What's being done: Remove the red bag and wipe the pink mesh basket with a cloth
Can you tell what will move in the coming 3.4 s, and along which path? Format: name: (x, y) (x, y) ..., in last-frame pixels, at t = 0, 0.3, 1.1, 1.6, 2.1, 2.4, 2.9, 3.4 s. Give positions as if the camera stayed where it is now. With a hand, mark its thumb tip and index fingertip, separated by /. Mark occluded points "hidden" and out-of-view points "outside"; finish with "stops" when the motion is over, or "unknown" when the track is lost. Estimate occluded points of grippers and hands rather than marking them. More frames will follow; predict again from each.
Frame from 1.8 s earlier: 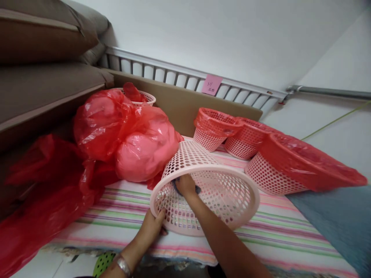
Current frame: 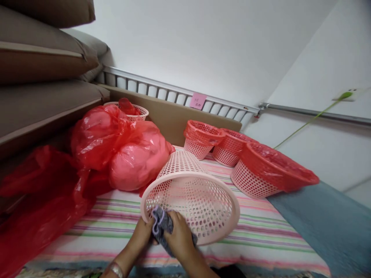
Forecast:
gray-purple cloth: (165, 225) (168, 194) (164, 208) (164, 205) (185, 190) (169, 194) (167, 211) (183, 190)
left hand: (159, 210)/(161, 210) (159, 211)/(159, 210) (159, 214)/(159, 213) (157, 221)/(160, 215) (159, 213)/(160, 210) (156, 208)/(154, 201) (162, 216)/(161, 210) (161, 218)/(159, 210)
right hand: (169, 232)/(165, 218) (169, 195)/(168, 186) (168, 212)/(166, 201) (169, 207)/(167, 197) (172, 179)/(172, 174) (169, 197)/(169, 188) (170, 213)/(170, 203) (170, 179)/(170, 175)

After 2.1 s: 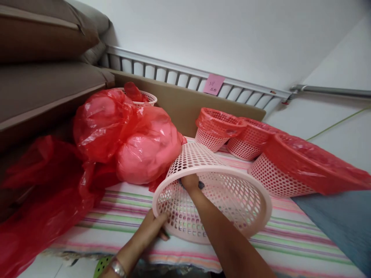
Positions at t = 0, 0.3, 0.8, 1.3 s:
gray-purple cloth: (197, 185) (180, 188) (178, 206) (195, 184)
left hand: (170, 210)/(171, 206) (167, 204)/(164, 196) (174, 214)/(172, 205) (173, 215)/(170, 205)
right hand: (183, 171)/(183, 167) (181, 191)/(180, 182) (182, 209)/(181, 198) (181, 172)/(180, 168)

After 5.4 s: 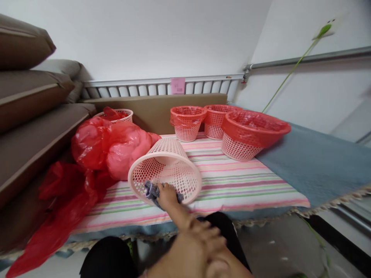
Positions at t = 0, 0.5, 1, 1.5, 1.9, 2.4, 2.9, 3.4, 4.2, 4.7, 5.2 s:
pink mesh basket: (166, 170) (169, 172) (171, 173) (173, 174) (174, 175) (174, 176) (175, 177) (179, 175) (177, 177) (175, 175) (175, 175)
gray-purple cloth: (156, 194) (156, 193) (173, 169) (154, 193) (156, 187) (168, 171) (156, 197) (168, 179) (158, 202) (165, 176) (161, 179)
right hand: (159, 197)/(159, 187) (160, 198)/(159, 188) (160, 160)/(160, 157) (158, 196)/(156, 187) (160, 189)/(159, 182) (162, 165)/(163, 161) (159, 201)/(157, 191) (164, 174)/(165, 169) (161, 207)/(158, 195) (161, 171)/(162, 165) (160, 178)/(161, 172)

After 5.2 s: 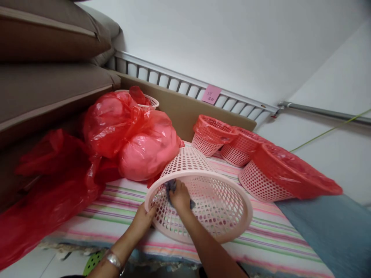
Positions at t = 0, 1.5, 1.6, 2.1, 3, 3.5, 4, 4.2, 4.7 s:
pink mesh basket: (197, 195) (197, 196) (197, 197) (198, 194) (196, 197) (198, 193) (207, 194) stops
gray-purple cloth: (173, 192) (167, 211) (166, 220) (181, 187) (166, 210) (182, 188) (198, 191) (179, 212) (188, 194)
left hand: (161, 202)/(161, 194) (162, 201)/(163, 194) (162, 201)/(163, 194) (160, 203)/(161, 197) (161, 203)/(165, 203) (161, 199)/(163, 194) (178, 212)/(177, 209) (178, 214)/(175, 206) (173, 212)/(171, 206)
right hand: (173, 191)/(175, 183) (172, 216)/(171, 202) (171, 225)/(169, 209) (177, 181)/(176, 174) (172, 215)/(170, 202) (177, 179)/(177, 174) (185, 179)/(184, 175) (184, 219)/(182, 204) (183, 184)/(183, 176)

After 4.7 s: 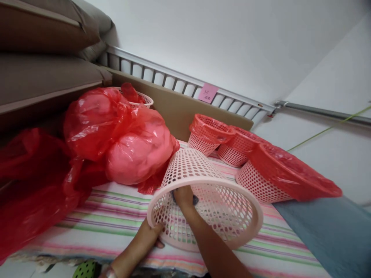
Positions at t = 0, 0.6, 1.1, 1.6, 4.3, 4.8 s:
pink mesh basket: (201, 199) (196, 195) (195, 199) (196, 192) hidden outside
gray-purple cloth: (183, 197) (180, 192) (167, 206) (184, 187) hidden (214, 234)
left hand: (164, 219)/(163, 211) (157, 208)/(159, 201) (157, 208)/(159, 196) (159, 211)/(160, 205) unknown
right hand: (177, 187)/(177, 178) (174, 182)/(175, 175) (171, 212)/(170, 200) (173, 174)/(173, 171) unknown

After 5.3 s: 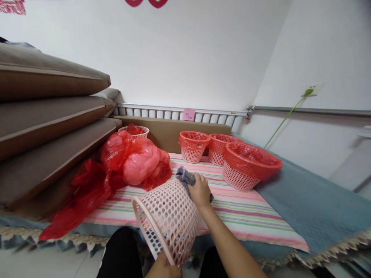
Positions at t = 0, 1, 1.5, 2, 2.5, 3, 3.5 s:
pink mesh basket: (170, 216) (171, 222) (179, 214) (179, 215) (180, 217) hidden hidden
gray-purple cloth: (187, 178) (190, 188) (148, 227) (193, 184) (160, 206) (197, 184) (155, 225)
left hand: (188, 275)/(187, 237) (188, 268)/(185, 240) (186, 275)/(186, 256) unknown
right hand: (190, 185)/(189, 177) (193, 196)/(190, 184) (155, 230)/(154, 216) (200, 188)/(198, 178) (173, 213)/(169, 199) (203, 189)/(201, 180) (166, 225)/(162, 210)

